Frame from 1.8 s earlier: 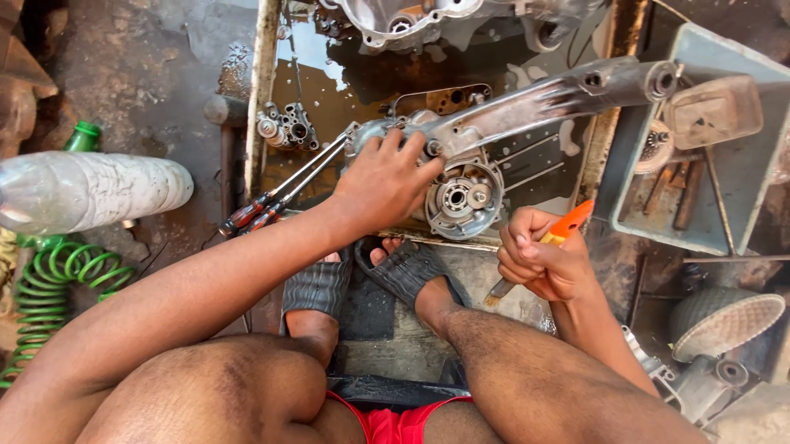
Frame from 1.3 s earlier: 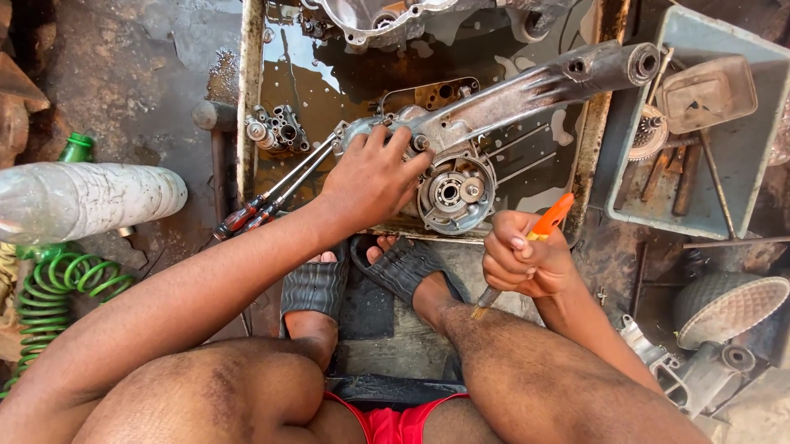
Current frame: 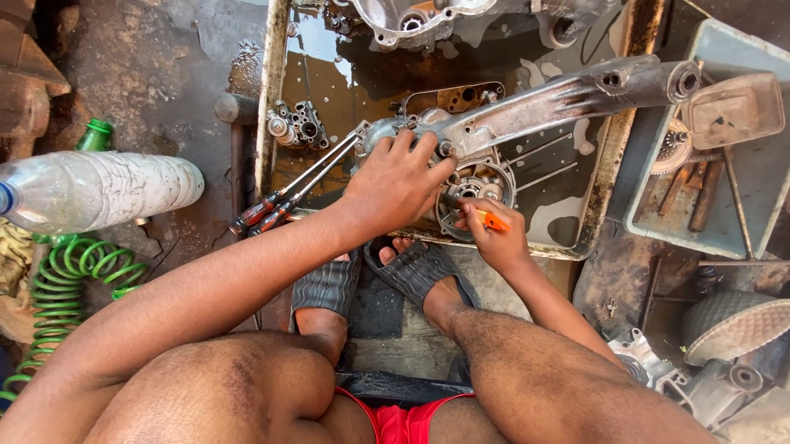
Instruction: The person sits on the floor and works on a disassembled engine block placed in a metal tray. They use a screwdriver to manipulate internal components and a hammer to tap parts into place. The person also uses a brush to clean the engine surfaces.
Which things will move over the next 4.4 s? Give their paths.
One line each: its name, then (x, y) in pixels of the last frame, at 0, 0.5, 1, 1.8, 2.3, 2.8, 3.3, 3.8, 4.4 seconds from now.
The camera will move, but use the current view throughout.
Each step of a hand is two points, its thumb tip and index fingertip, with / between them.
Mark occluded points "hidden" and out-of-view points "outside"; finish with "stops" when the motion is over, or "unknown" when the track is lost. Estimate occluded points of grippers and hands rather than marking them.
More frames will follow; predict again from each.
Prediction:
orange-handled paintbrush: (479, 215) (477, 205) (476, 194) (483, 223) (494, 229) (482, 221) (458, 224) (478, 234) (489, 227)
right hand: (463, 208)/(457, 201) (462, 195)/(458, 197) (466, 183)/(464, 188) (469, 212)/(460, 218) (484, 218)/(479, 228) (466, 219)/(469, 229) (448, 219)/(452, 221) (461, 229)/(461, 234) (472, 223)/(477, 228)

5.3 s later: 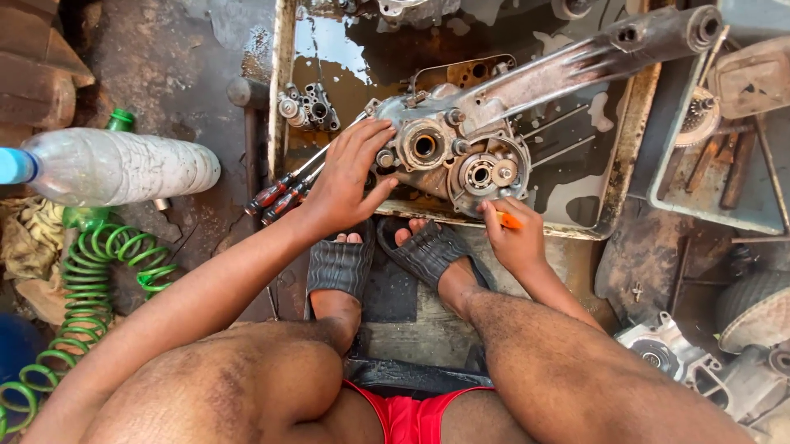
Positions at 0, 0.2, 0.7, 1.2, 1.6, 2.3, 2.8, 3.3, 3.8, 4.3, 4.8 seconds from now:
orange-handled paintbrush: (501, 217) (507, 218) (519, 218) (514, 223) (522, 221) (526, 220) (525, 219) (522, 220) (524, 221) (531, 212) (544, 199)
left hand: (396, 178)/(395, 129) (354, 164)/(375, 118) (358, 179)/(356, 164) (356, 164)/(359, 162) (352, 164)/(352, 165) (369, 189)/(349, 176) (373, 192)/(350, 179) (377, 190)/(353, 181) (377, 185)/(355, 174) (364, 179)/(354, 170) (367, 179)/(354, 167)
right hand: (483, 203)/(478, 213) (489, 202)/(484, 212) (497, 202)/(489, 211) (493, 208)/(484, 212) (498, 206)/(485, 207) (502, 202)/(489, 206) (502, 200)/(488, 206) (500, 201)/(486, 206) (502, 203)/(487, 207) (508, 201)/(493, 204) (538, 186)/(521, 178)

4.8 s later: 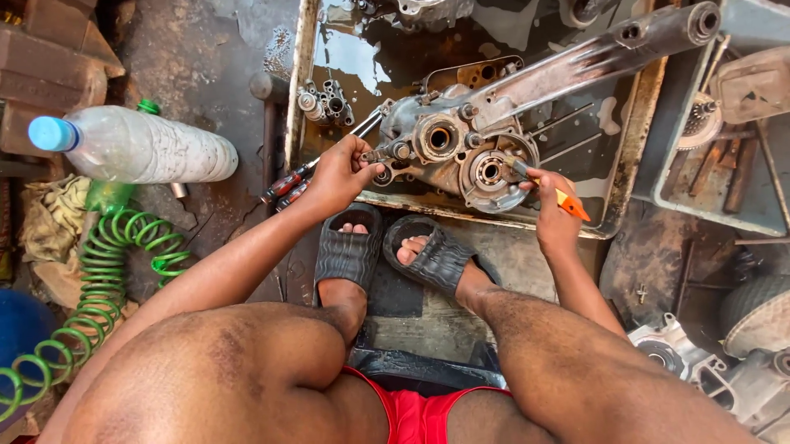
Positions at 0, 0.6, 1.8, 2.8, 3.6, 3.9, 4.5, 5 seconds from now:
orange-handled paintbrush: (549, 189) (559, 177) (550, 175) (534, 168) (355, 161) stops
silver engine crankcase with long arm: (501, 113) (503, 115) (503, 109) (498, 112) (485, 109) (483, 106) stops
left hand: (379, 169)/(367, 158) (381, 168)/(367, 161) (380, 172)/(360, 168) (394, 187)/(359, 176) (382, 187)/(376, 179) (381, 180)/(384, 177) (380, 181)/(382, 169) (380, 186)/(362, 159)
right hand: (544, 176)/(528, 169) (554, 160)/(530, 156) (548, 164)/(527, 160) (511, 179)/(506, 166) (366, 174)/(350, 168) (368, 172)/(349, 166) (364, 162)/(351, 163) (363, 167)/(348, 163)

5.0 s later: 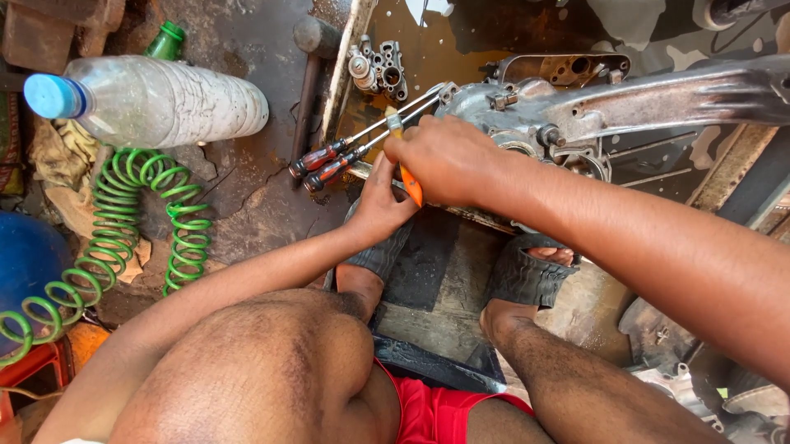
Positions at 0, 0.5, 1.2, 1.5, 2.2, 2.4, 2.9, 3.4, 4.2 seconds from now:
orange-handled paintbrush: (404, 158) (440, 146) (444, 150) (445, 148) (446, 151) (451, 153) (459, 142) stops
dark metal hammer: (310, 74) (310, 74) (310, 74) (315, 77) (354, 209) (360, 225) (387, 204) (368, 212) (370, 200)
silver engine crankcase with long arm: (570, 126) (572, 135) (573, 143) (576, 142) (589, 140) (595, 138) (600, 133) stops
left hand: (427, 189)/(412, 150) (421, 126)/(416, 139) (378, 152)/(356, 133) (322, 108)/(300, 87) (346, 232)/(343, 219) (358, 231)/(357, 217) (371, 209)/(365, 203) (360, 212)/(360, 204) (355, 202)/(358, 196)
right hand: (415, 172)/(399, 164) (439, 159)/(431, 138) (437, 164)/(443, 151) (439, 159)/(443, 150) (443, 165)/(446, 157) (446, 164)/(448, 154) (450, 150)/(455, 138) stops

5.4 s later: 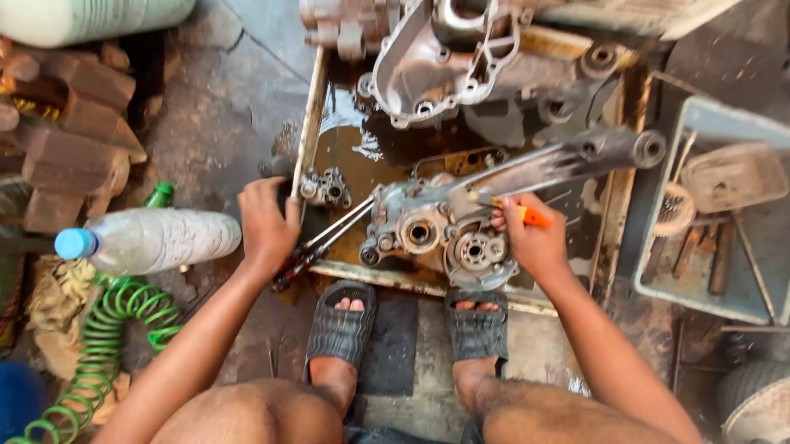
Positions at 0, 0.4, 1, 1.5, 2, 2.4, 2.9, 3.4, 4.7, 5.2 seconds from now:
orange-handled paintbrush: (515, 211) (512, 194) (452, 152) (457, 151) (456, 150) (456, 142) (443, 150) (442, 144) (502, 134) (453, 153)
silver engine crankcase with long arm: (481, 207) (481, 199) (475, 195) (469, 194) (469, 197) (468, 186) (478, 193) (483, 194) (465, 207) (467, 207)
left hand: (290, 201)/(282, 180) (431, 248)/(430, 227) (449, 256)/(457, 240) (450, 252)/(458, 236) (447, 255)/(455, 242) (420, 184)/(422, 173) (418, 187)/(412, 183) (420, 184)/(419, 182) (402, 165)/(404, 170) (418, 162)/(408, 160)
right hand: (506, 199)/(500, 207) (495, 192)/(493, 186) (441, 150)/(457, 159) (447, 150)/(463, 158) (442, 148)/(458, 159) (444, 135)/(451, 150) (431, 145)/(446, 152) (433, 141)/(444, 152) (488, 128)/(504, 131) (449, 159)/(444, 151)

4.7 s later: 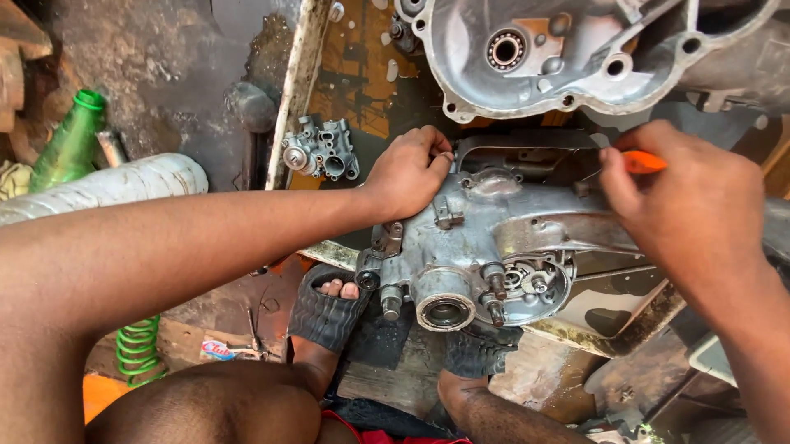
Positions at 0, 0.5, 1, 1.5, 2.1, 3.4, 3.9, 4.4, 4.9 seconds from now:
orange-handled paintbrush: (627, 164) (533, 175) (571, 159) (526, 175) (469, 189) (583, 327) (586, 340) (580, 328) (578, 354)
silver engine crankcase with long arm: (518, 232) (520, 233) (525, 231) (527, 235) (518, 241) (545, 237) stops
left hand: (446, 154)/(446, 156) (470, 157)/(456, 142) (458, 131)/(445, 147) (444, 93)/(461, 141) (436, 119)/(461, 147) (392, 253)/(361, 251) (382, 199)/(341, 224) outside (420, 268)/(410, 257)
right hand: (607, 147)/(631, 156) (523, 183)/(518, 163) (562, 157)/(576, 162) (529, 169)/(513, 171) (466, 183)/(457, 182) (583, 337)/(579, 324) (597, 358)/(587, 327) (585, 341)/(577, 316) (575, 371)/(571, 350)

